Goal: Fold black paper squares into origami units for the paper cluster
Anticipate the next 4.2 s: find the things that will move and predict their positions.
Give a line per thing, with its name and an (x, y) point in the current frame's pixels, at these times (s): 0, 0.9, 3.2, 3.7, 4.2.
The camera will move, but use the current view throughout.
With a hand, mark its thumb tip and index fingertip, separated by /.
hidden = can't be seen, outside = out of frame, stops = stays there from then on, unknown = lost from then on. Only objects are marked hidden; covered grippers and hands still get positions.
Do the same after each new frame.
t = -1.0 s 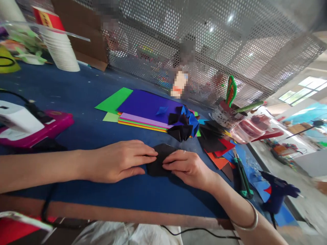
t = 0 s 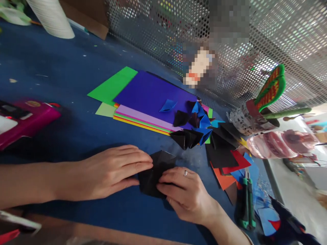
black origami paper sheet: (156, 174) (149, 168) (151, 172) stops
left hand: (139, 174)/(156, 168) (128, 181)/(134, 192) unknown
right hand: (166, 190)/(155, 191) (141, 193)/(143, 197) (147, 186)/(152, 181) (159, 187)/(155, 178) (146, 190)/(152, 177)

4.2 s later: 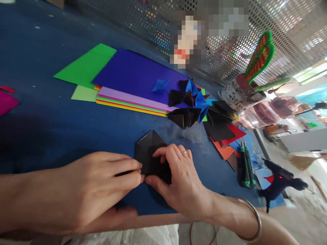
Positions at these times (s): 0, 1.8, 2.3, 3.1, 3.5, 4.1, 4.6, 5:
black origami paper sheet: (153, 155) (156, 157) (157, 161) (153, 151) (150, 157) (146, 160) (144, 158) (143, 158)

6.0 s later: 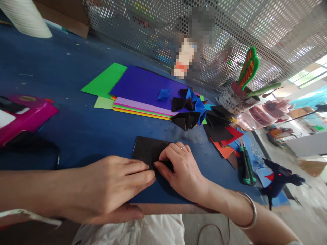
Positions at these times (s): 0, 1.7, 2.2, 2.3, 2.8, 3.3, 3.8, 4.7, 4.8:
right hand: (156, 160)/(160, 164) (161, 171)/(163, 153) (172, 160)/(168, 152) (173, 158)/(168, 152) (160, 168)/(163, 153) (175, 146)/(167, 139) (172, 148)/(167, 137) (171, 153)/(159, 156) (169, 158)/(158, 163)

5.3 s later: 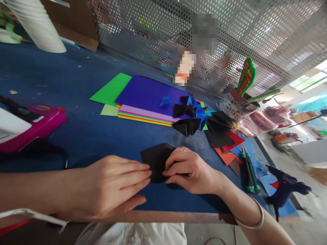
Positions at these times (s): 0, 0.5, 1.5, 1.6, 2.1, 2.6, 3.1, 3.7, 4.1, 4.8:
black origami paper sheet: (157, 161) (158, 158) (157, 156) (157, 156) (157, 157) (156, 158) (157, 157) stops
left hand: (146, 193)/(152, 184) (147, 190)/(153, 182) (150, 194)/(158, 182) (150, 194)/(158, 183) (144, 198)/(151, 190) (143, 195)/(147, 190) (144, 196)/(145, 191) (153, 205)/(153, 195) (153, 192)/(161, 187) (150, 193)/(158, 188)
right hand: (162, 181)/(164, 180) (157, 168)/(165, 168) (161, 166)/(168, 169) (161, 166)/(168, 169) (159, 166)/(169, 169) (159, 166)/(169, 169) (161, 163)/(169, 169) (160, 164)/(168, 168) (160, 164)/(168, 169) (159, 165)/(171, 168)

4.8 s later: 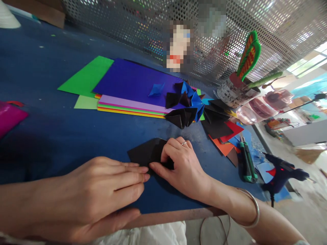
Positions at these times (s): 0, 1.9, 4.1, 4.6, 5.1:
black origami paper sheet: (148, 153) (148, 150) (153, 154) (149, 151) (153, 145)
left hand: (135, 202)/(148, 191) (130, 159)/(133, 170) unknown
right hand: (151, 162)/(164, 165) (149, 143)/(150, 134) (154, 144)/(155, 140) (154, 144)/(156, 140) (168, 138)/(158, 137)

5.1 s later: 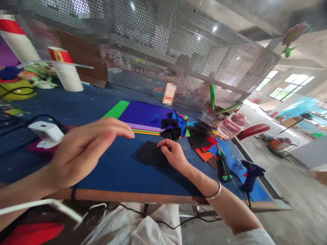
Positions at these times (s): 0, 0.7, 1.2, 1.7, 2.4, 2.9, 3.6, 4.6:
right hand: (162, 148)/(155, 147) (156, 157)/(150, 159) (162, 166)/(158, 170) (160, 166)/(157, 170) (152, 161)/(157, 162) (151, 162)/(156, 162) stops

